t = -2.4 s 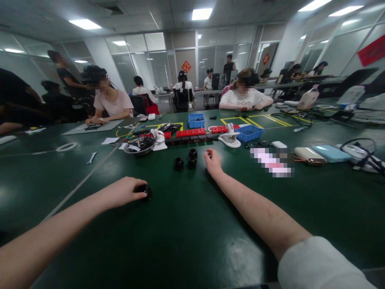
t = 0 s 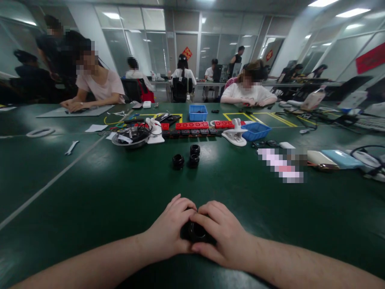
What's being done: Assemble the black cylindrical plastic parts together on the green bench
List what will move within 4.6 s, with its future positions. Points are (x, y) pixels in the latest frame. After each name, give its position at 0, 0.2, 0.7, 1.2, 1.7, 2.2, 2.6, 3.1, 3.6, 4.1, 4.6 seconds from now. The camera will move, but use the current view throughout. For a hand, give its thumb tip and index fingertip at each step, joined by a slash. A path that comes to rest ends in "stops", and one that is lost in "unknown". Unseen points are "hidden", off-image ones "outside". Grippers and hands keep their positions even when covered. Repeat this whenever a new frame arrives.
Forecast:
left hand: (197, 250)/(200, 221) (199, 245)/(201, 220) (196, 247)/(203, 222) (195, 244)/(204, 221) (196, 244)/(205, 220) (195, 240)/(204, 225) (201, 248)/(205, 217) (197, 247)/(205, 220) (198, 242)/(203, 225) (198, 248)/(204, 221) (197, 246)/(205, 220)
right hand: (193, 250)/(189, 220) (196, 247)/(189, 220) (197, 246)/(190, 220) (200, 245)/(189, 225) (202, 248)/(190, 232) (199, 267)/(207, 265) (198, 264)/(196, 214) (204, 249)/(190, 228) (203, 257)/(196, 254) (196, 253)/(199, 214) (202, 247)/(192, 223)

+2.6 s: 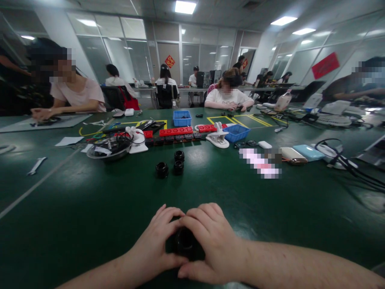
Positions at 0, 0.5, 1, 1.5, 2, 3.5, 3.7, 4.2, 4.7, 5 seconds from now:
black threaded plastic connector body: (184, 239) (178, 244) (177, 242) (184, 241) (181, 244) (182, 242) (179, 245) (177, 242) (184, 240) (185, 241)
left hand: (187, 261)/(190, 226) (183, 260)/(190, 229) (183, 255)/(189, 235) (185, 261)/(190, 230) (183, 259)/(190, 230) (184, 258)/(190, 231) (184, 260)/(191, 230) (186, 259)/(190, 233) (189, 262)/(192, 227) (186, 260)/(190, 229)
right hand: (177, 282)/(178, 225) (187, 263)/(173, 241) (187, 271)/(179, 270) (176, 270)/(181, 225) (186, 260)/(175, 235) (183, 257)/(176, 236) (188, 260)/(174, 246) (190, 270)/(187, 272) (180, 284)/(178, 226) (172, 274)/(181, 227)

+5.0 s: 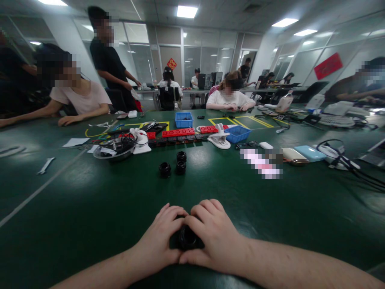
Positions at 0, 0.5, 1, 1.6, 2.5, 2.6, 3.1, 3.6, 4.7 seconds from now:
black threaded plastic connector body: (187, 237) (185, 241) (184, 239) (188, 239) (180, 240) (180, 240) (184, 239) (180, 241) (193, 240)
black plastic cap nut: (177, 239) (176, 241) (177, 241) (178, 240) (174, 242) (174, 241) (176, 241) (174, 243) (204, 230)
left hand: (188, 255)/(193, 226) (189, 258)/(194, 227) (187, 255)/(193, 231) (188, 255)/(193, 226) (188, 253)/(193, 229) (188, 254)/(193, 228) (187, 255)/(192, 228) (191, 259)/(193, 229) (188, 260)/(208, 241)
right hand: (176, 266)/(184, 223) (194, 259)/(176, 242) (191, 260)/(182, 266) (177, 268)/(179, 228) (198, 269)/(179, 261) (196, 261)/(181, 248) (184, 253)/(181, 228) (195, 262)/(182, 257) (199, 256)/(194, 235)

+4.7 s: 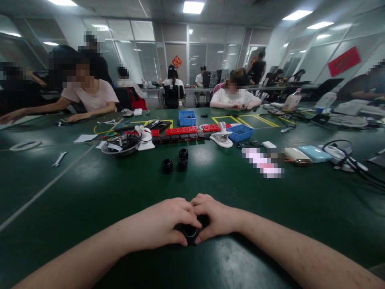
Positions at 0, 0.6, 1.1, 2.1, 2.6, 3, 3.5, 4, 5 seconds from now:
black threaded plastic connector body: (191, 230) (192, 226) (191, 226) (192, 230) (190, 226) (191, 226) (192, 219) stops
left hand: (185, 247)/(204, 232) (202, 240)/(187, 220) (202, 236)/(197, 211) (199, 248)/(189, 225) (201, 248)/(207, 205) (186, 229)/(202, 224) (199, 229)/(188, 215) (200, 233)/(202, 212) (200, 233)/(189, 216)
right hand: (196, 245)/(192, 227) (198, 246)/(186, 222) (197, 248)/(185, 221) (198, 248)/(186, 225) (192, 241)/(183, 213) (191, 241)/(190, 219) (192, 239)/(190, 217) (192, 240)/(184, 214) (192, 238)/(190, 218)

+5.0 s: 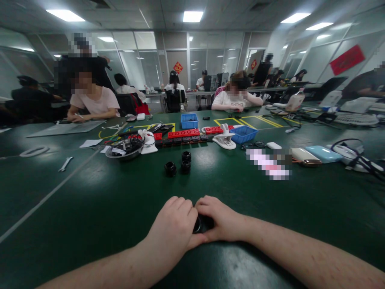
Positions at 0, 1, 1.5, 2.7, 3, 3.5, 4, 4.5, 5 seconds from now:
left hand: (206, 239)/(194, 221) (189, 231)/(209, 233) (197, 235)/(200, 224) (193, 232)/(210, 229) (197, 234)/(203, 223) (203, 230)/(192, 218) (197, 234)/(214, 223) (195, 239)/(204, 225) (203, 234)/(193, 220)

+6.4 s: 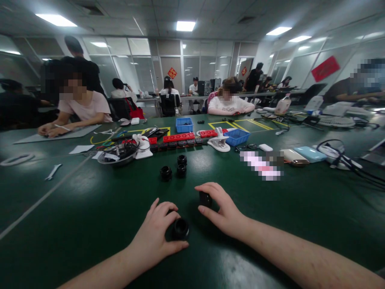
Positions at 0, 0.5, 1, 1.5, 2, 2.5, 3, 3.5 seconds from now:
black plastic cap nut: (205, 200) (205, 209) (204, 217) (207, 224) (207, 225) hidden hidden hidden
left hand: (184, 244)/(181, 225) (180, 238)/(176, 223) (183, 242)/(181, 211) (184, 243)/(183, 204) (179, 246)/(183, 203) (180, 247)/(183, 204) (178, 247)/(182, 204) (176, 248)/(177, 201)
right hand: (201, 208)/(197, 191) (197, 217)/(207, 207) (204, 230)/(209, 223) (208, 236)/(199, 220) (209, 239)/(200, 223) (186, 226)/(182, 203) (172, 238)/(177, 223) (172, 238)/(177, 221)

